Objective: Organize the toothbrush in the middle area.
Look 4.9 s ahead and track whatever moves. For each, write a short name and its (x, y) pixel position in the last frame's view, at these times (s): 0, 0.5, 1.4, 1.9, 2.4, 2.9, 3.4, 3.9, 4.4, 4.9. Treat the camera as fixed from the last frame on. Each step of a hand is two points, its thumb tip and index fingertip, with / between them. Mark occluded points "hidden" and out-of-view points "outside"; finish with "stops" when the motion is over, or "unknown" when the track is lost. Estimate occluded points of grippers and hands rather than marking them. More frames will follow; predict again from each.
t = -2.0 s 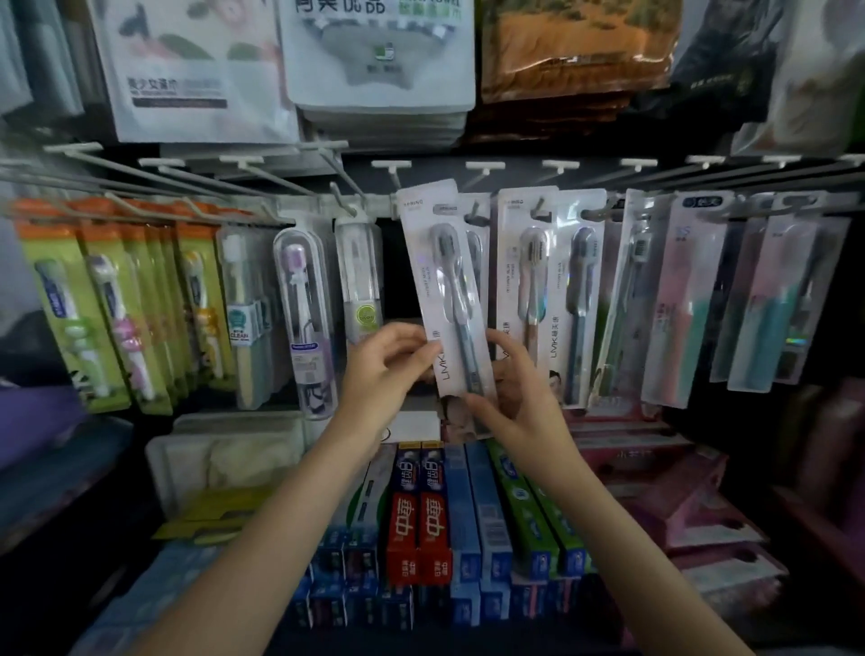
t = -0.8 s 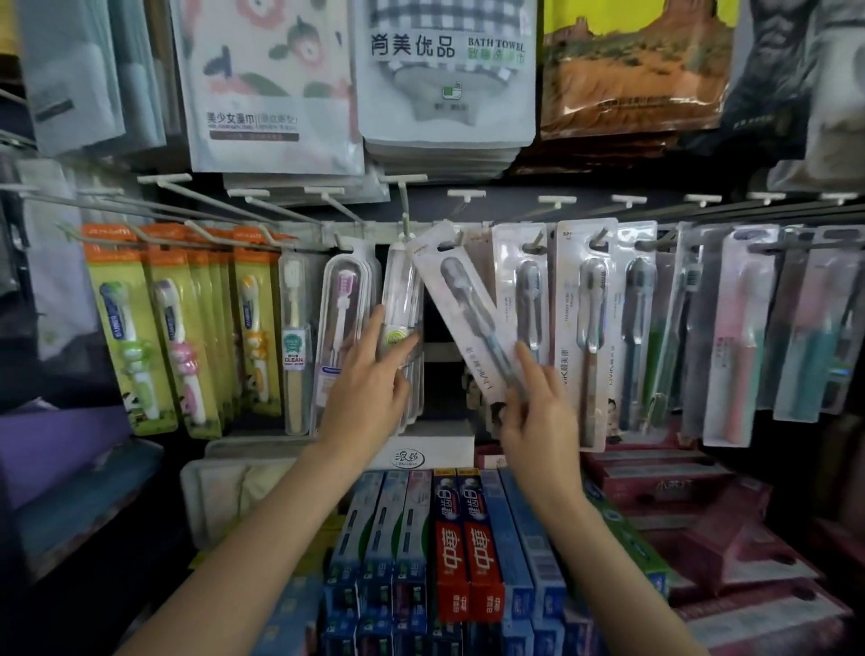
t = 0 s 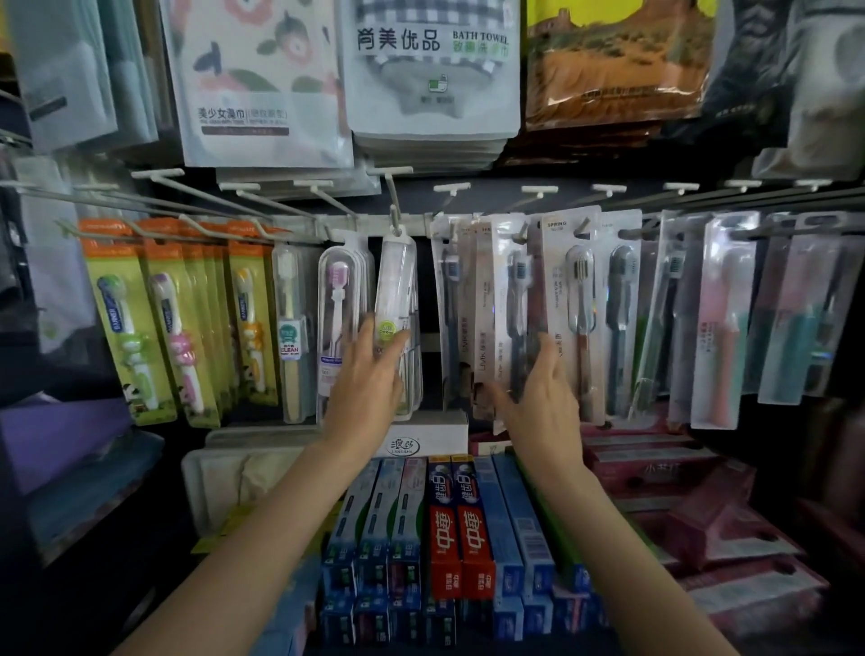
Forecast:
blue-gray toothbrush in white pack: (512, 314) (514, 310) (459, 310) (437, 289) (434, 317) (434, 317) (434, 317) (434, 317) hidden hidden
blue-gray toothbrush in white pack: hidden hidden (504, 304) (504, 304) (503, 315) (510, 311) (480, 306) (463, 298) (440, 312) (440, 312)
left hand: (393, 373)/(405, 323) (385, 373)/(400, 321) (385, 374)/(399, 324) (388, 393)/(403, 338) (386, 391)/(401, 344) (379, 390)/(395, 345) (378, 392)/(395, 345) (379, 395)/(398, 346) (388, 399)/(406, 355) (437, 383)/(452, 342)
right hand: (486, 373)/(536, 329) (507, 388)/(550, 331) (450, 371)/(476, 286) (420, 339)/(446, 283) (497, 366)/(514, 324) (518, 367)/(540, 294) (523, 342)/(504, 277) (490, 343)/(482, 277) (453, 383)/(456, 329) (556, 329)/(600, 288)

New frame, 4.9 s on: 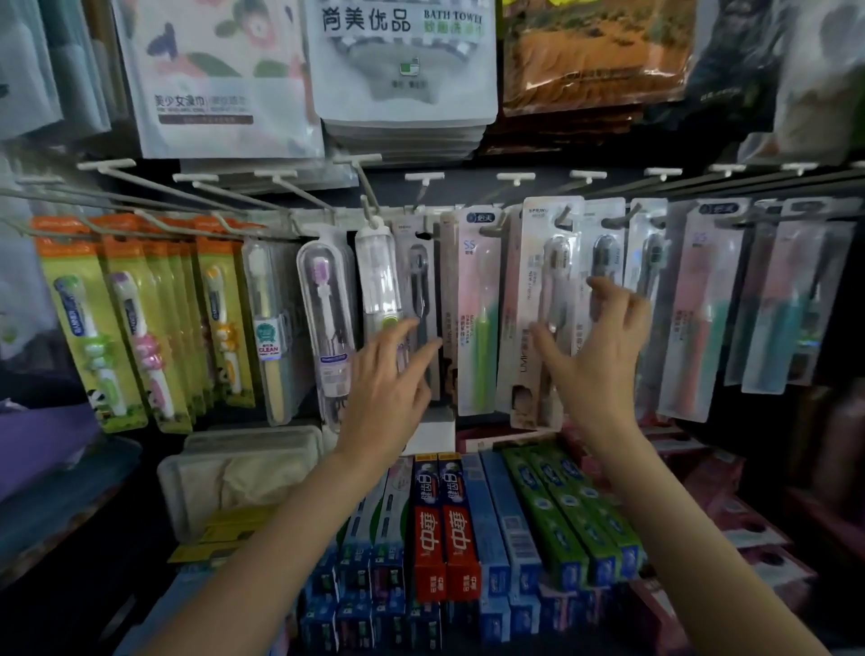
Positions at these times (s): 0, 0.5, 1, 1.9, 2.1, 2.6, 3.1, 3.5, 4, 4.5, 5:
blue toothbrush in white pack: (604, 277) (604, 277) (631, 292) (515, 327) (461, 326) (458, 298) (444, 293) (422, 308) stops
green toothbrush in pink-green pack: (477, 311) (477, 311) (477, 311) (477, 311) (477, 311) (477, 311) (477, 311) (477, 311) (475, 307) (501, 373) (767, 362)
left hand: (417, 381)/(432, 338) (509, 374)/(512, 327) (547, 362)/(520, 307) (426, 369)/(423, 314) (389, 352)/(355, 292) (380, 360)/(359, 287) (377, 370)/(358, 297) (376, 375)/(361, 297) (381, 380)/(368, 303) (376, 402)/(372, 318) (599, 359)/(624, 294)
right hand: (538, 323)/(582, 279) (631, 330)/(649, 315) (660, 360)/(662, 301) (569, 389)/(549, 322) (513, 378)/(492, 313) (508, 332)/(491, 266) (480, 386)/(474, 309) (448, 374)/(451, 340) (478, 384)/(501, 323) (531, 401)/(527, 355) (798, 405)/(769, 398)

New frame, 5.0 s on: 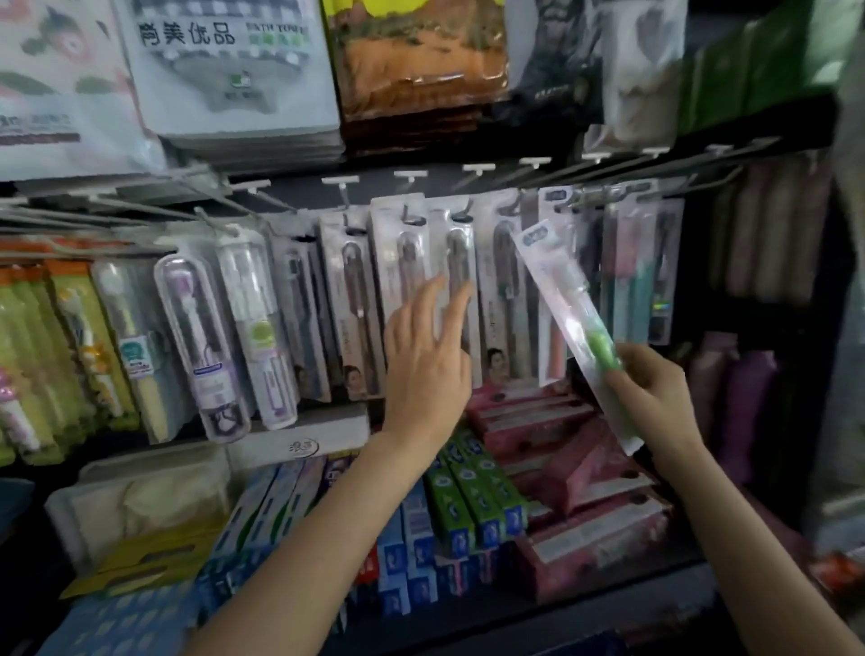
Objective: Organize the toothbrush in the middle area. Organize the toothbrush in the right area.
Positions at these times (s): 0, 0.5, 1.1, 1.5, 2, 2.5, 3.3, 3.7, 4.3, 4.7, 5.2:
green toothbrush in pink-green pack: (578, 329) (629, 271) (594, 283) (583, 281) stops
brown toothbrush in white pack: (354, 304) (354, 304) (354, 304) (354, 304) (354, 304) (354, 304) (354, 304) (350, 300) (301, 286) (299, 284) (305, 294)
brown toothbrush in white pack: (404, 284) (404, 284) (404, 284) (404, 284) (404, 284) (404, 284) (432, 294) (434, 288) (412, 303) stops
left hand: (451, 342)/(461, 280) (552, 287)/(534, 249) (540, 290)/(533, 288) (541, 290)/(532, 290) (519, 315)/(519, 292) (412, 329)/(365, 302) (344, 353)/(333, 327) (361, 331)/(348, 322) (276, 325)/(274, 297) stops
right hand: (603, 363)/(591, 359) (647, 308)/(658, 278) (604, 332)/(601, 338) (633, 342)/(643, 326) (571, 295)/(585, 273) (498, 329)/(521, 300) (451, 335)/(455, 308) (450, 335)/(455, 312) (356, 359)/(372, 308) (349, 343)/(370, 307) (377, 348)/(382, 295)

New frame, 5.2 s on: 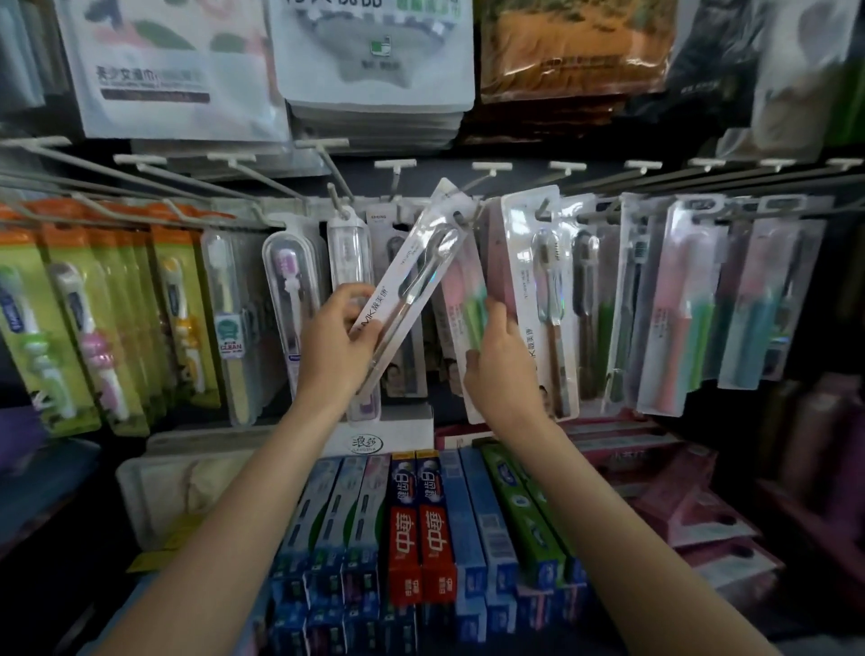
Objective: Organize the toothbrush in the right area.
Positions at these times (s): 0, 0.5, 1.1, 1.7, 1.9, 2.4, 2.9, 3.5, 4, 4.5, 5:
green toothbrush in pink-green pack: (469, 308) (455, 324) (517, 410) (608, 327) (620, 316) (685, 359) (790, 338) (725, 309) (718, 300) stops
brown toothbrush in white pack: (412, 287) (409, 296) (428, 302) (446, 312) (447, 314) (463, 293) stops
brown toothbrush in white pack: (543, 300) (543, 300) (543, 300) (543, 300) (543, 300) (543, 300) (543, 300) (543, 300) (543, 300) (543, 300) (562, 286)
left hand: (378, 316)/(378, 286) (382, 319)/(383, 289) (400, 330)/(398, 300) (437, 347)/(426, 317) (435, 343)/(421, 304) (552, 291)/(549, 248) (711, 264)/(720, 205) (700, 271)/(701, 202) (653, 308)/(674, 247) (454, 332)/(436, 292) (464, 337)/(432, 302)
right hand: (477, 353)/(488, 295) (471, 366)/(466, 304) (506, 409)/(512, 363) (635, 346)/(612, 293) (641, 353)/(635, 297) (682, 375)/(701, 344) (797, 335)/(791, 324) (730, 302)/(736, 299) (742, 310)/(769, 280) (500, 344)/(557, 275) (555, 330)/(581, 313)

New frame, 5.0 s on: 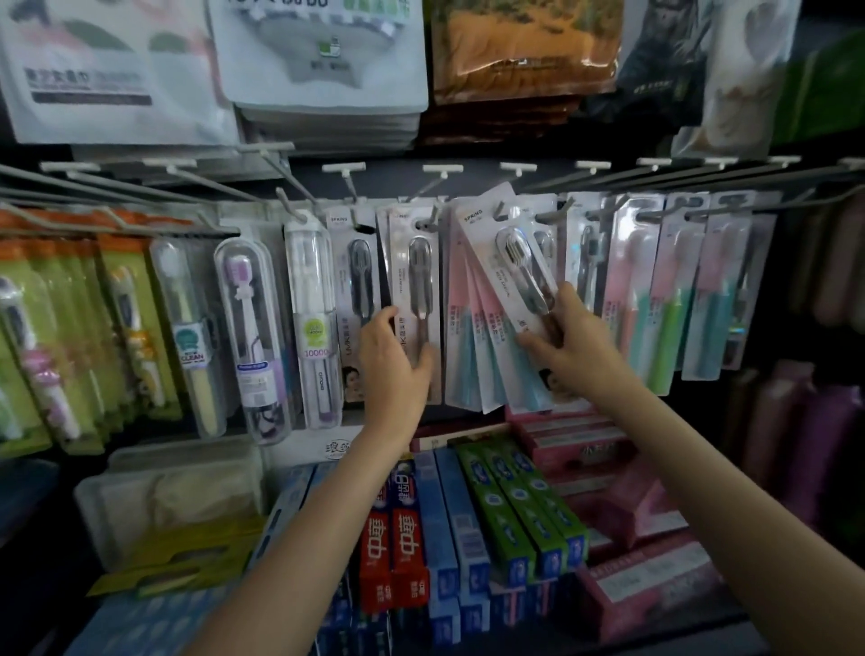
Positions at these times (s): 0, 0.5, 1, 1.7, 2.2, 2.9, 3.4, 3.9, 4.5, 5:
brown toothbrush in white pack: (416, 298) (408, 302) (375, 287) (376, 285) (374, 287) (369, 304) (369, 305) (371, 305) (389, 300) (412, 313)
gray-green toothbrush in white pack: hidden hidden (414, 307) (388, 326) (396, 321) (410, 324) (413, 319) (416, 338) (489, 372) (613, 302)
clear toothbrush case with green label: (314, 327) (314, 327) (298, 294) (297, 295) (299, 292) (298, 294) (299, 291) (298, 290) (307, 298) (303, 311)
brown toothbrush in white pack: (520, 287) (491, 313) stops
left hand: (429, 339)/(396, 305) (389, 348)/(384, 335) (331, 332)/(334, 304) (331, 336)/(336, 309) (332, 336)/(340, 308) (332, 332)/(334, 322) (333, 332)/(335, 324) (333, 332)/(333, 323) (345, 337)/(343, 339) (378, 359)/(383, 359)
right hand: (517, 330)/(541, 313) (504, 308)/(533, 257) (417, 366)/(432, 309) (390, 406)/(397, 342) (381, 370)/(422, 322) (407, 384)/(426, 323) (407, 377)/(430, 315) (430, 390)/(434, 310) (531, 382)/(533, 370) (648, 330)/(647, 349)

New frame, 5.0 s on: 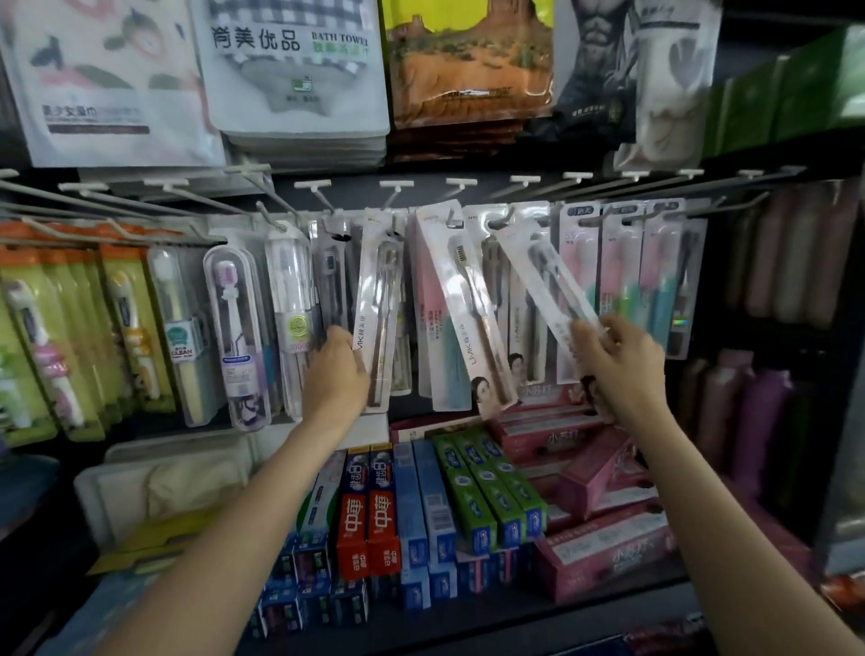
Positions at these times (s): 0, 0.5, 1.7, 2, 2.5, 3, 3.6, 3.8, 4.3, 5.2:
brown toothbrush in white pack: (380, 308) (385, 309) (340, 286) (340, 298) (336, 307) (353, 311) (347, 368) (309, 348) (322, 344) (416, 327)
gray-green toothbrush in white pack: (554, 295) (571, 276) (520, 292) stops
clear toothbrush case with green label: (403, 331) hidden (385, 312) (387, 317) (390, 323) (389, 329) (393, 327) (391, 323) (440, 272) (469, 347)
left hand: (353, 351)/(357, 351) (363, 354)/(365, 349) (301, 320)/(304, 314) (301, 323)/(305, 311) (295, 317)/(305, 310) (305, 338)/(311, 333) (318, 400)/(320, 391) (289, 395)/(292, 385) (291, 393)/(290, 388) (383, 393)/(384, 385)
right hand: (578, 316)/(585, 336) (590, 299)/(605, 312) (369, 345)/(391, 329) (369, 352)/(392, 331) (375, 355)/(394, 338) (368, 354)/(388, 338) (375, 354)/(401, 312) (374, 360)/(402, 309) (385, 327)/(401, 276) (428, 317)/(442, 307)

